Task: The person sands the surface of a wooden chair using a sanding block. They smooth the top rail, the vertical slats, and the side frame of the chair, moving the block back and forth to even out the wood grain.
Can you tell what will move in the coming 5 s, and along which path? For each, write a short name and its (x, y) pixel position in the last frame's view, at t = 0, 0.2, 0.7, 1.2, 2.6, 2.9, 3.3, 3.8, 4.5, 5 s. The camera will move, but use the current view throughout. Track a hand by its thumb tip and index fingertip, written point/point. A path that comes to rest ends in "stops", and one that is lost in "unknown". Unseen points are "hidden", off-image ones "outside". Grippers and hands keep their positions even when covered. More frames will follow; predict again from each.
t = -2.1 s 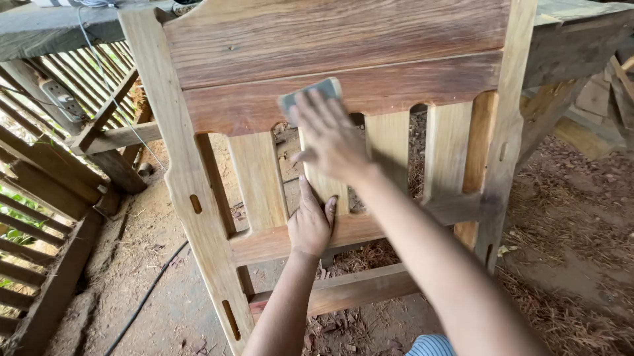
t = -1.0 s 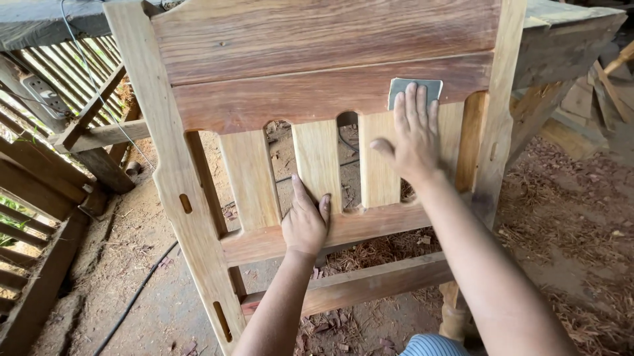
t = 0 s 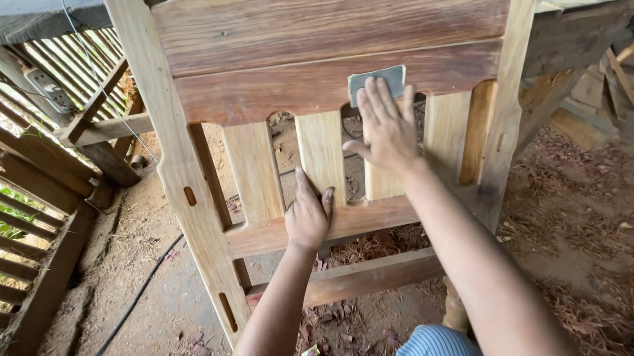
gray sanding block: (376, 85) (419, 82) (464, 81) (456, 77) (392, 80) (468, 69) (493, 57) (491, 62) (466, 72) (402, 84)
right hand: (347, 144)/(370, 83) (364, 126)/(399, 73) (414, 116)/(457, 72) (421, 128)/(442, 72) (361, 127)/(387, 73) (417, 85)/(460, 57) (458, 76)/(492, 51) (421, 76)/(455, 47) (404, 88)/(445, 59) (366, 112)/(397, 72)

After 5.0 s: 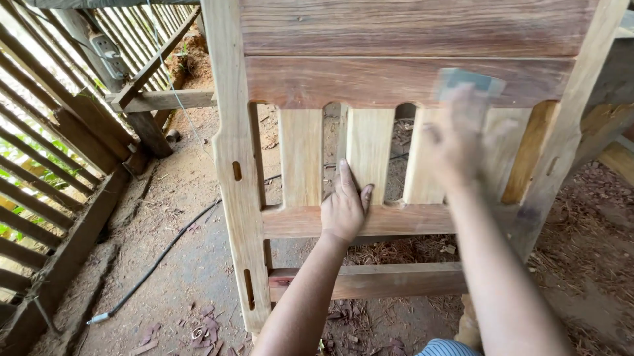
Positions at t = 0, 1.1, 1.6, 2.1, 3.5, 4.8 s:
gray sanding block: (469, 88) (295, 80) (411, 62) (396, 74) (293, 89) (309, 96)
left hand: (369, 187)/(339, 161) (364, 200)/(353, 188) (374, 189)/(345, 164) stops
right hand: (427, 112)/(464, 76) (261, 135)/(280, 85) (353, 86)/(397, 55) (351, 118)/(374, 73) (281, 106)/(284, 73) (295, 107)/(303, 86)

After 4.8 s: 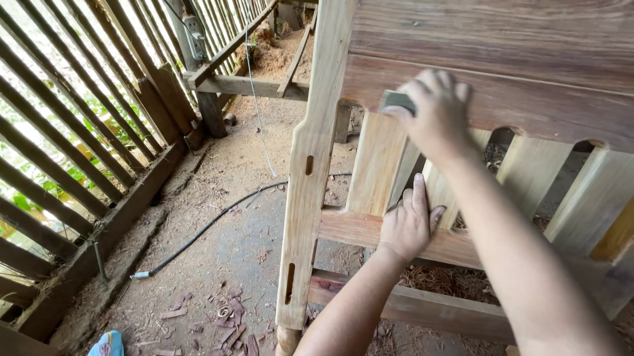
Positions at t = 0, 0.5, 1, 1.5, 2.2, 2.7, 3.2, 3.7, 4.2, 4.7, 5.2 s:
gray sanding block: (402, 103) (401, 101) (408, 102) (416, 104) (487, 113) (487, 110) (488, 110) (494, 110) (525, 117) (589, 130) (588, 129)
right hand: (384, 112)/(398, 92) (382, 107)/(400, 94) (389, 109)/(407, 93) (399, 109)/(418, 98) (458, 121)/(487, 110) (461, 118)/(488, 106) (466, 113)/(490, 107) (467, 112)/(497, 107) (491, 122)/(526, 111) (552, 128)/(586, 131) (555, 136)/(592, 130)

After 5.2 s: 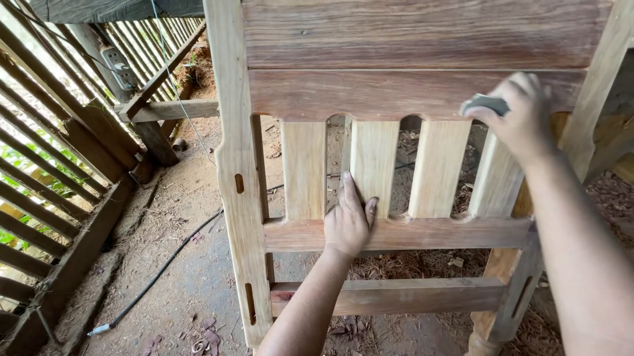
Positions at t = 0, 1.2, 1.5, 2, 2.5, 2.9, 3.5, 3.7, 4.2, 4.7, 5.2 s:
gray sanding block: (487, 105) (442, 102) (458, 94) (426, 95) (283, 92) (270, 101) (266, 107) (263, 109) (262, 106) (280, 109) (271, 114)
right hand: (463, 116)/(491, 105) (423, 107)/(448, 97) (436, 104)/(459, 91) (410, 105)/(431, 91) (272, 103)/(284, 80) (263, 114)/(274, 94) (265, 112)/(267, 91) (262, 118)/(267, 98) (259, 111)/(266, 93) (276, 120)/(286, 105) (278, 118)/(284, 104)

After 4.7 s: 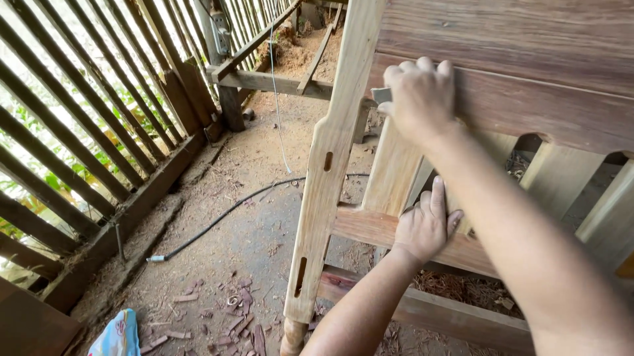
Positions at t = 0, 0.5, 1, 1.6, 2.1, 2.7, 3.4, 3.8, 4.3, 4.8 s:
gray sanding block: (385, 95) (374, 98) (419, 117) (580, 111) (407, 70) (451, 91) (344, 167) (334, 132) (325, 96) (331, 85)
left hand: (458, 213)/(433, 178) (459, 214)/(432, 177) (453, 212)/(431, 177) (356, 123)/(334, 91) (359, 125)/(322, 107) (354, 137)/(322, 112) (345, 174)/(335, 142) (332, 102)/(326, 102) (344, 103)/(315, 86) (347, 79)/(319, 68)
right hand: (378, 106)/(393, 92) (379, 104)/(391, 91) (410, 107)/(428, 104) (580, 112)/(587, 115) (401, 54)/(410, 65) (448, 83)/(462, 92) (349, 159)/(348, 155) (475, 141)/(511, 127) (475, 142)/(526, 129) (477, 139)/(522, 133)

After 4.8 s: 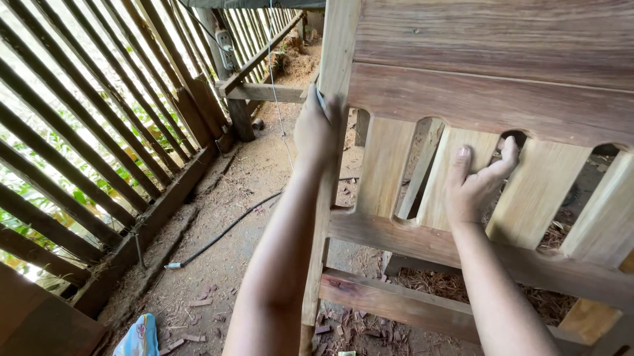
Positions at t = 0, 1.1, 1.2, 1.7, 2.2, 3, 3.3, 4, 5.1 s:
gray sanding block: (321, 102) (316, 121) (314, 122) (315, 99) (332, 16) outside (331, 86) (347, 48) (342, 32)
left hand: (334, 96)/(310, 87) (337, 117)/(321, 130) (322, 126)/(320, 122) (327, 95)/(325, 99) (348, 33)/outside outside (342, 112)/(334, 79) (361, 75)/(350, 35) (358, 61)/(347, 21)

